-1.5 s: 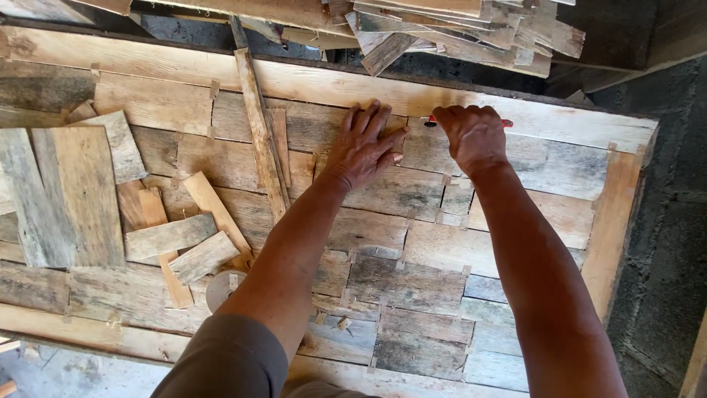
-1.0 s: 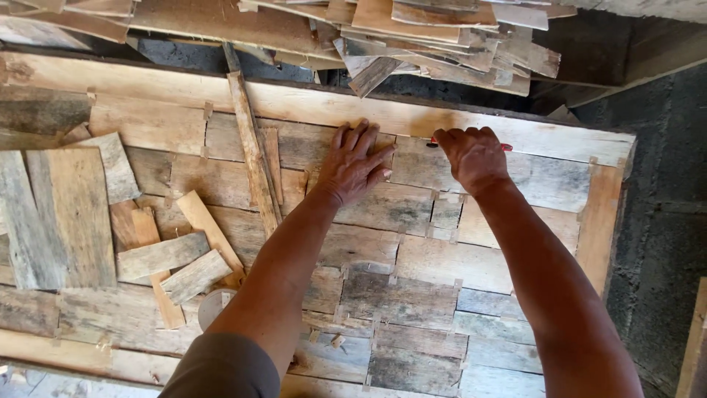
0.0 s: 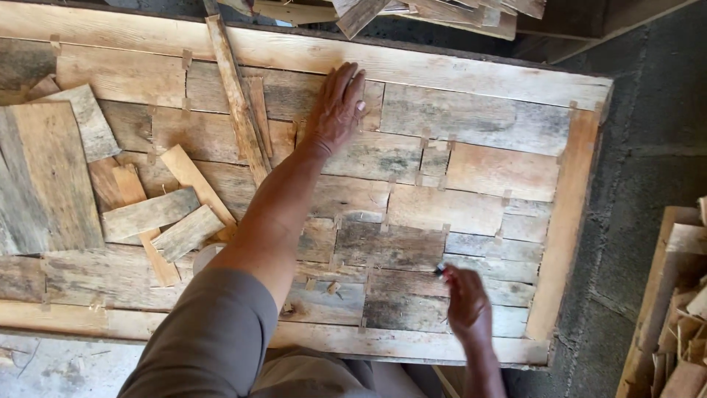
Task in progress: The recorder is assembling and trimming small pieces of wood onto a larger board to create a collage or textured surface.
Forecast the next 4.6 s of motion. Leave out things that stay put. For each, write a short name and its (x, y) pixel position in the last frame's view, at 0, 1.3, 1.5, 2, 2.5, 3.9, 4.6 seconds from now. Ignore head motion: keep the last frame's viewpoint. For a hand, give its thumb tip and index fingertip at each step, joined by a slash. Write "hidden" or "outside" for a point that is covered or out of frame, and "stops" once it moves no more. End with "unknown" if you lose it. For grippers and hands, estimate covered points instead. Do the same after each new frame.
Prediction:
red utility knife: (446, 276) (373, 302) stops
left hand: (360, 103)/(362, 69) (241, 374)/(217, 360) (221, 386)/(188, 382) (244, 370)/(230, 362) unknown
right hand: (453, 280)/(445, 267) (365, 179)/(378, 141) (357, 158)/(376, 119) (358, 159)/(381, 119) (381, 244)/(406, 214) (320, 278)/(320, 266) (303, 288)/(302, 285)

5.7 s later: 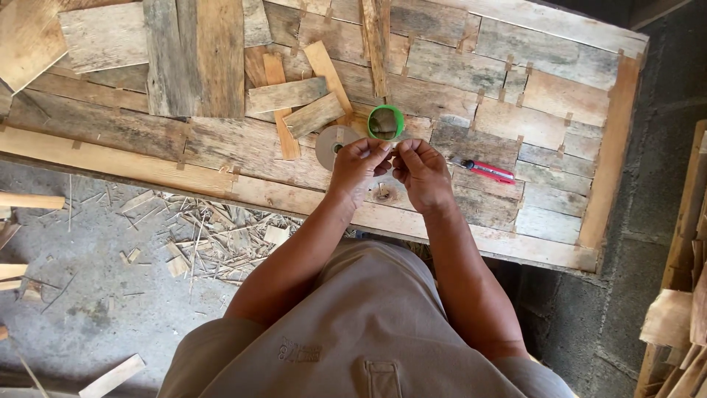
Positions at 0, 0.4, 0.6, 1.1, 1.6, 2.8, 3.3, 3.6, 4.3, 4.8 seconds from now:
small piece of brown paper tape: (393, 147) (389, 137) (387, 142) (385, 135) (391, 121) (386, 122) (380, 122) (371, 124) (401, 111) (471, 78)
left hand: (387, 145)/(389, 147) (372, 127)/(385, 138) (379, 138)/(381, 137) (383, 134)/(381, 121) (362, 129)/(357, 111) (371, 114)/(355, 110) (373, 122)/(361, 109) (372, 123)/(359, 112) (399, 107)/(382, 102) (458, 78)/(446, 70)
right hand: (405, 145)/(400, 149) (397, 136)/(395, 138) (394, 139)/(393, 137) (389, 137)/(388, 137) (398, 120)/(400, 114) (394, 119)/(406, 106) (395, 121)/(402, 102) (398, 141)/(386, 114) (409, 112)/(408, 115) (476, 78)/(473, 79)

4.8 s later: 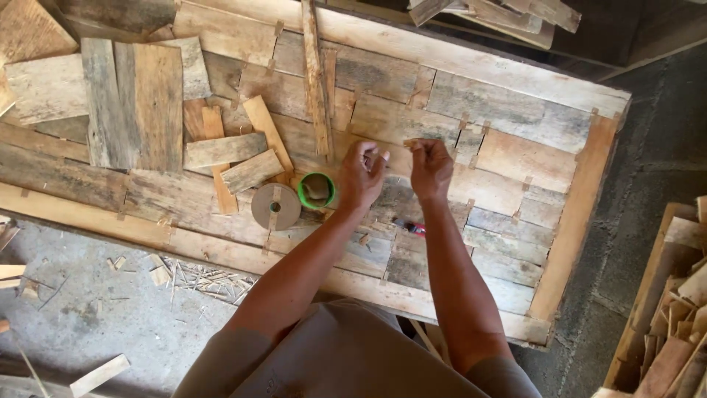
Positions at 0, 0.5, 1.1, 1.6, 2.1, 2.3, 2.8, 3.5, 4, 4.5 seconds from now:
small piece of brown paper tape: (411, 144) (445, 99) (431, 68) stops
left hand: (386, 154)/(373, 144) (412, 112)/(417, 87) (418, 112)/(419, 83) (415, 103)/(422, 73) (416, 102)/(421, 70) (417, 101)/(421, 69) (419, 101)/(419, 64) (416, 104)/(417, 67) stops
right hand: (415, 145)/(413, 145) (452, 100)/(451, 99) (435, 69)/(436, 69) (430, 70)/(433, 68) (434, 73)/(435, 68) (428, 69)/(435, 67) (425, 71)/(445, 69) (427, 70)/(445, 68) (427, 73)/(445, 61) (427, 71)/(444, 63)

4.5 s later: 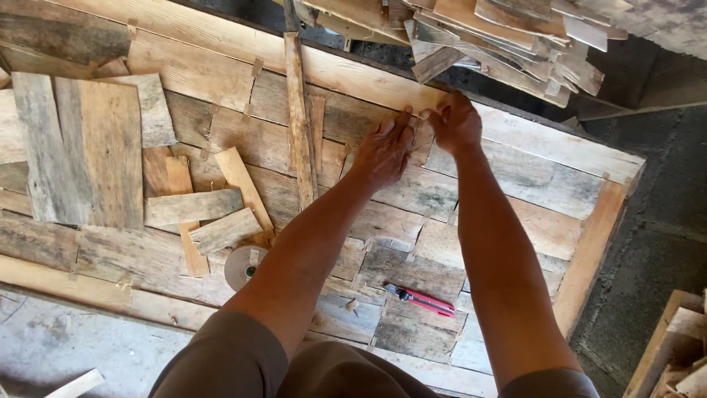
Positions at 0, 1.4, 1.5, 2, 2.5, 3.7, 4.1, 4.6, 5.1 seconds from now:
green cup with sponge: hidden hidden hidden (313, 270) (313, 270) (300, 255) (424, 182) (438, 96) (425, 94)
left hand: (405, 155)/(411, 121) (405, 153)/(409, 121) (403, 152)/(409, 117) (339, 234)/(327, 207) (260, 324)/(248, 311) (217, 313)/(210, 305) (343, 227)/(336, 202) (393, 161)/(392, 128) (396, 161)/(392, 125)
right hand: (422, 113)/(442, 105) (427, 125)/(443, 106) (438, 122)/(447, 107) (458, 245)/(465, 234) (433, 296)/(446, 284) (299, 264)/(307, 226) (404, 187)/(452, 150) (421, 113)/(457, 71) (412, 120)/(439, 63)

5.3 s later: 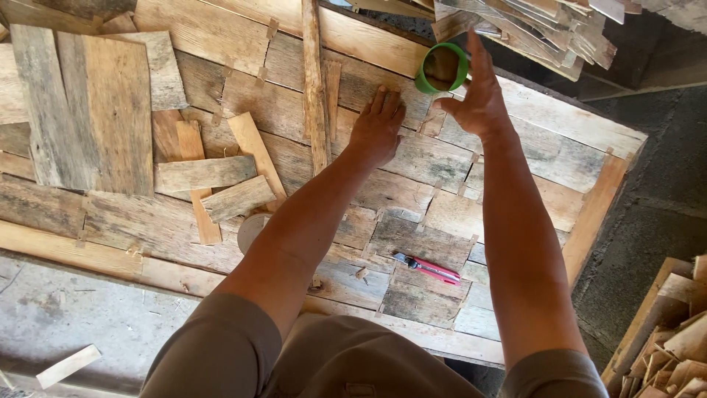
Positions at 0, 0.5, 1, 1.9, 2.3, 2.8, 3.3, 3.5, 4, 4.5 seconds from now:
left hand: (403, 139)/(402, 103) (396, 135)/(401, 100) (397, 141)/(403, 104) (281, 310)/(275, 298) (243, 378)/(238, 365) (229, 316)/(250, 316) (220, 307)/(239, 305) (227, 310)/(243, 310) (253, 313)/(254, 315) (285, 317)/(286, 308)
right hand: (434, 103)/(469, 32) (431, 118)/(438, 84) (451, 130)/(444, 88) (449, 123)/(445, 90) (450, 122)/(447, 91) (397, 244)/(398, 241) (327, 312)/(323, 302) (316, 318)/(311, 306) (309, 309)/(312, 305) (299, 311)/(296, 310)

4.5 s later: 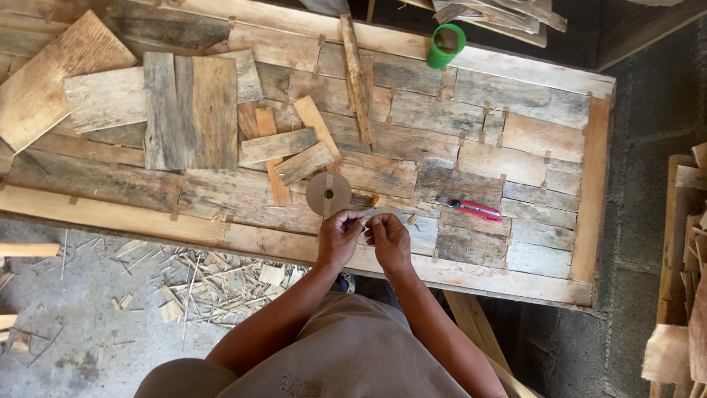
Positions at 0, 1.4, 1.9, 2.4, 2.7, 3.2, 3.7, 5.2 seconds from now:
small piece of brown paper tape: (363, 223) (413, 152) (389, 170) (415, 129) (433, 96) (442, 64) (442, 55) (446, 54)
left hand: (365, 220)/(364, 216) (410, 152)/(407, 145) (388, 172)/(384, 167) (409, 130)/(406, 125) (427, 101)/(424, 92) (437, 67)/(433, 43) (429, 59)/(418, 67) (440, 54)/(428, 39)
right hand: (375, 218)/(371, 222) (453, 116)/(450, 111) (446, 111)/(450, 108) (475, 101)/(474, 92) (442, 94)/(438, 90) (452, 67)/(451, 66) (449, 55)/(461, 44) (460, 54)/(470, 33)

